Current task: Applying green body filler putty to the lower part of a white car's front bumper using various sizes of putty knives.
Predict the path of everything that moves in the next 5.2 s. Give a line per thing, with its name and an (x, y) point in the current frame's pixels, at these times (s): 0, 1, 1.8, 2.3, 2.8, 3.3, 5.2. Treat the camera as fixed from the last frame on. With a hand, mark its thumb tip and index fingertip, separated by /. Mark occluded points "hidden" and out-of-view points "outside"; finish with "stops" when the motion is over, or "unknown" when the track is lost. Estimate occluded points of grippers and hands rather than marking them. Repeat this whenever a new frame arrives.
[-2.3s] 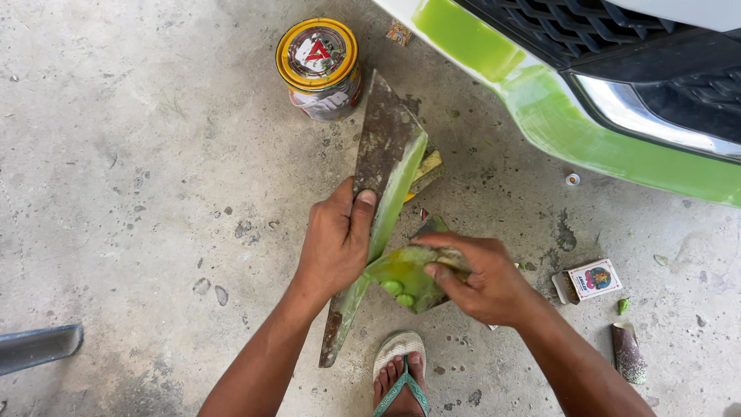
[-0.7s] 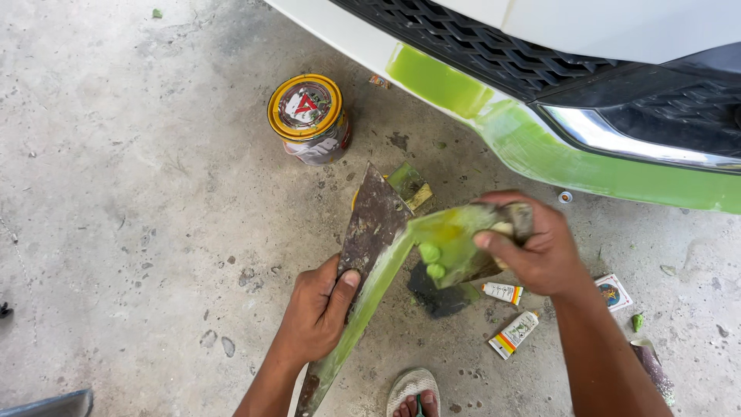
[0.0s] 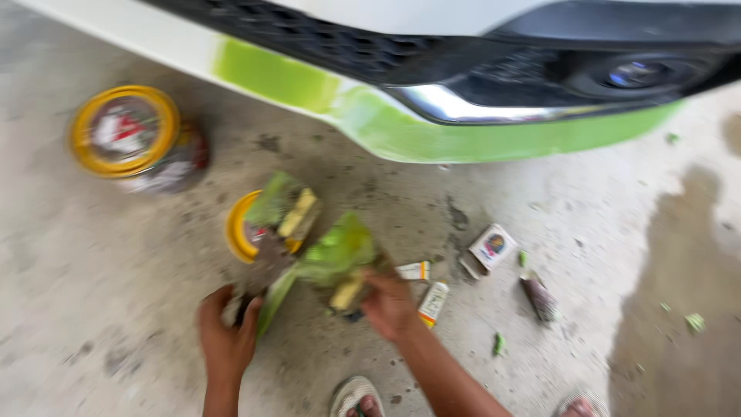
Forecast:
long triangular metal putty knife: (266, 281) (253, 305) stops
wide putty knife with yellow stain and putty blob: (344, 262) (236, 308) (315, 333) (322, 310) (364, 296) (449, 288) hidden
wide dark putty knife with taped grip: (284, 206) (313, 268) (315, 289) (350, 279) (448, 258) (570, 244) (616, 224)
left hand: (258, 311)/(241, 304) (241, 340)/(223, 317) (314, 334)/(291, 290) (317, 328)/(308, 295) (350, 305)/(345, 276) (435, 296)/(441, 283) unknown
right hand: (361, 281)/(361, 262) (336, 262)/(343, 246) (339, 272)/(346, 259) (420, 284)/(366, 297) (458, 259)/(444, 263) (553, 246)/(561, 262) (619, 263)/(620, 228)

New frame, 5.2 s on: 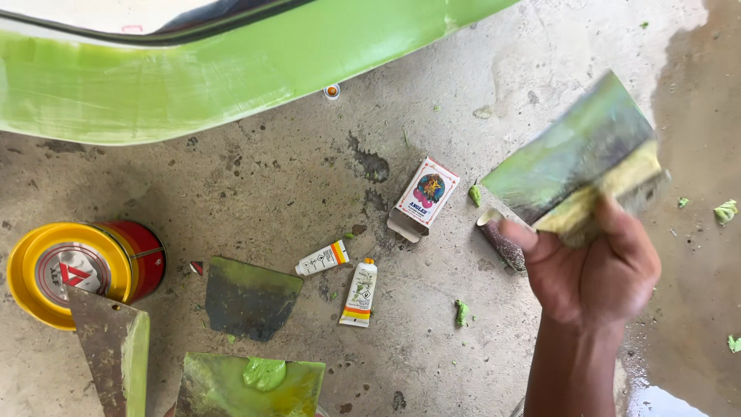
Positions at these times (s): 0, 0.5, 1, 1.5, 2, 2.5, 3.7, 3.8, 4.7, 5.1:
wide putty knife with yellow stain and putty blob: hidden hidden (321, 362) (297, 366) (269, 389) (262, 370) (256, 363) (258, 363) (272, 347) (268, 362)
wide dark putty knife with taped grip: (579, 162) (623, 219) (478, 305) (433, 370) (386, 391) (391, 369) (485, 22) (482, 21) (481, 99) (376, 268)
right hand: (603, 212)/(601, 146) (729, 284)/(666, 180) (542, 333)/(501, 311) (487, 407)/(443, 367) (382, 416)/(355, 379) (408, 401)/(377, 359) (465, 74)/outside (463, 72)/outside (465, 158)/(447, 105) (394, 303)/(356, 281)

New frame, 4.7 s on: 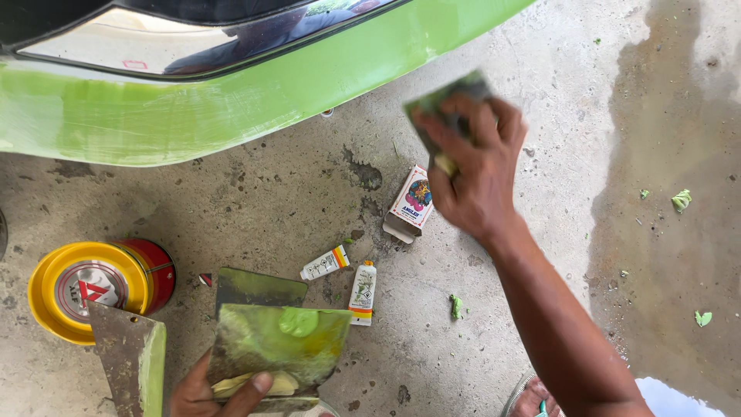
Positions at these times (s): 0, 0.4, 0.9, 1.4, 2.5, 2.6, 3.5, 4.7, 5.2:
wide putty knife with yellow stain and putty blob: (278, 353) (278, 361) (218, 382) (232, 375) (231, 377) (231, 376) (324, 369) (267, 407) (240, 365)
wide dark putty knife with taped grip: (452, 118) (372, 266) (263, 162) (275, 143) (370, 101) (379, 97) (463, 326) (420, 102) (419, 244)
left hand: (268, 381)/(256, 353) (270, 391)/(254, 348) outside/(187, 367) (227, 407)/(193, 359) (228, 411)/(209, 369) (227, 411)/(203, 371) (304, 395)/(299, 352) outside/(239, 393) (244, 398)/(214, 354)
right hand: (442, 167)/(423, 124) (390, 294)/(356, 279) (294, 205)/(245, 168) (306, 184)/(254, 151) (394, 144)/(355, 102) (401, 142)/(364, 100) (518, 330)/(467, 330) (410, 114)/(414, 87) (450, 252)/(439, 229)

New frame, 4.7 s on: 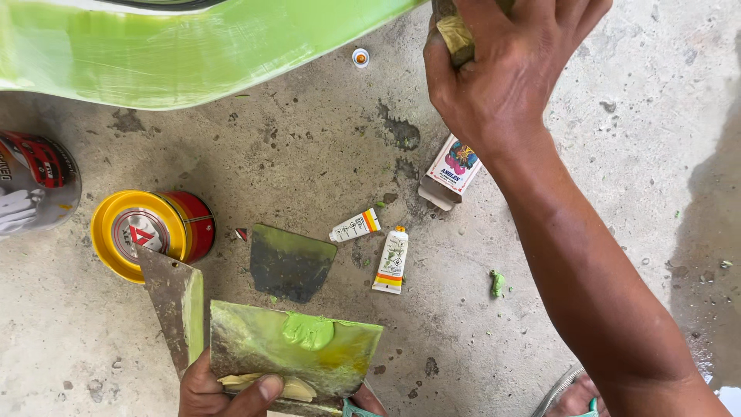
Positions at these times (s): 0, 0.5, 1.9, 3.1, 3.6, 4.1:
wide putty knife with yellow stain and putty blob: (289, 357) (260, 314) (321, 349) outside outside outside
wide dark putty knife with taped grip: (461, 23) (451, 204) (376, 268) (107, 337) (286, 269) (282, 251)
left hand: (278, 387)/(265, 340) (261, 345)/(237, 301) (300, 372)/(300, 333) outside outside outside
right hand: (448, 41)/(453, 1) (487, 214)/(477, 188) (410, 283)/(361, 282) (186, 335)/(110, 300) (354, 301)/(303, 220) (359, 297)/(325, 220)

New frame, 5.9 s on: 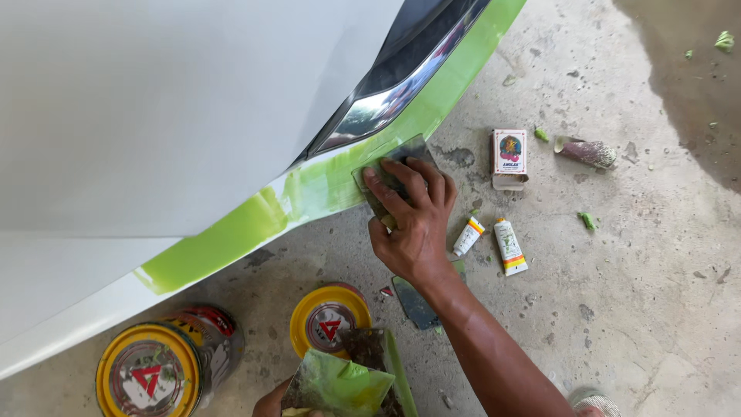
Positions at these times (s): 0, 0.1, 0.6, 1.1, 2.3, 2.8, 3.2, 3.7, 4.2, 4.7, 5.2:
wide putty knife with yellow stain and putty blob: (336, 388) (336, 388) (286, 331) (252, 338) (253, 332) (250, 334) (253, 338) (259, 328) (235, 326) (234, 327) (313, 328)
wide dark putty knife with taped grip: (396, 180) (398, 194) (355, 307) (388, 193) (374, 196) (373, 229) (393, 221) (324, 306) (345, 231) (396, 214) (372, 306)
left hand: (325, 408)/(308, 376) (323, 410)/(308, 376) (294, 366)/(285, 340) (259, 371)/(212, 343) (255, 364)/(218, 356) (255, 368)/(218, 357) (256, 371)/(228, 346) (265, 368)/(236, 340) (245, 362)/(207, 349) (244, 359)/(205, 341) (308, 353)/(299, 314)
right hand: (386, 221)/(367, 180) (386, 230)/(371, 190) (356, 354)/(343, 323) (380, 234)/(364, 198) (371, 239)/(350, 198) (356, 259)/(347, 227) (386, 253)/(372, 223) (320, 347)/(298, 328) (330, 263)/(318, 232) (387, 247)/(370, 221) (400, 336)/(358, 333)

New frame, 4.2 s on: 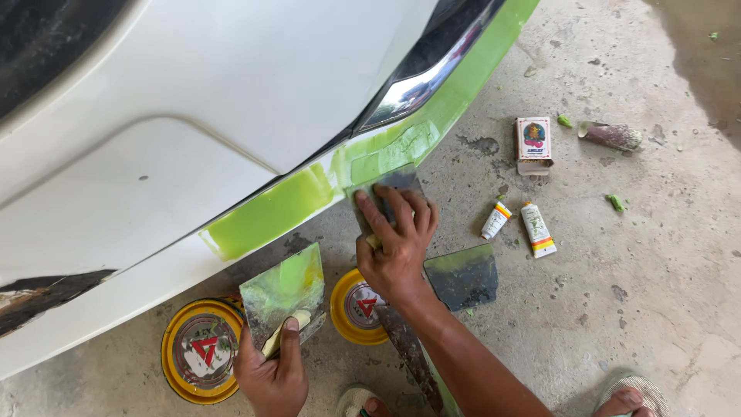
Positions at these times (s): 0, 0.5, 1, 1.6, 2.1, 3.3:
wide putty knife with yellow stain and putty blob: (284, 299) (282, 300) (356, 296) (356, 291) (326, 291) (318, 295)
wide dark putty knife with taped grip: (384, 203) (430, 187) (414, 263) (413, 257) (439, 134) (427, 157)
left hand: (295, 330)/(259, 320) (293, 328)/(257, 313) (353, 318)/(342, 285) (359, 321)/(362, 316) (327, 322)/(289, 304) (320, 325)/(289, 304)
right hand: (371, 234)/(362, 202) (422, 220)/(407, 193) (440, 292)/(404, 284) (420, 306)/(389, 285) (433, 174)/(413, 137) (421, 197)/(398, 162)

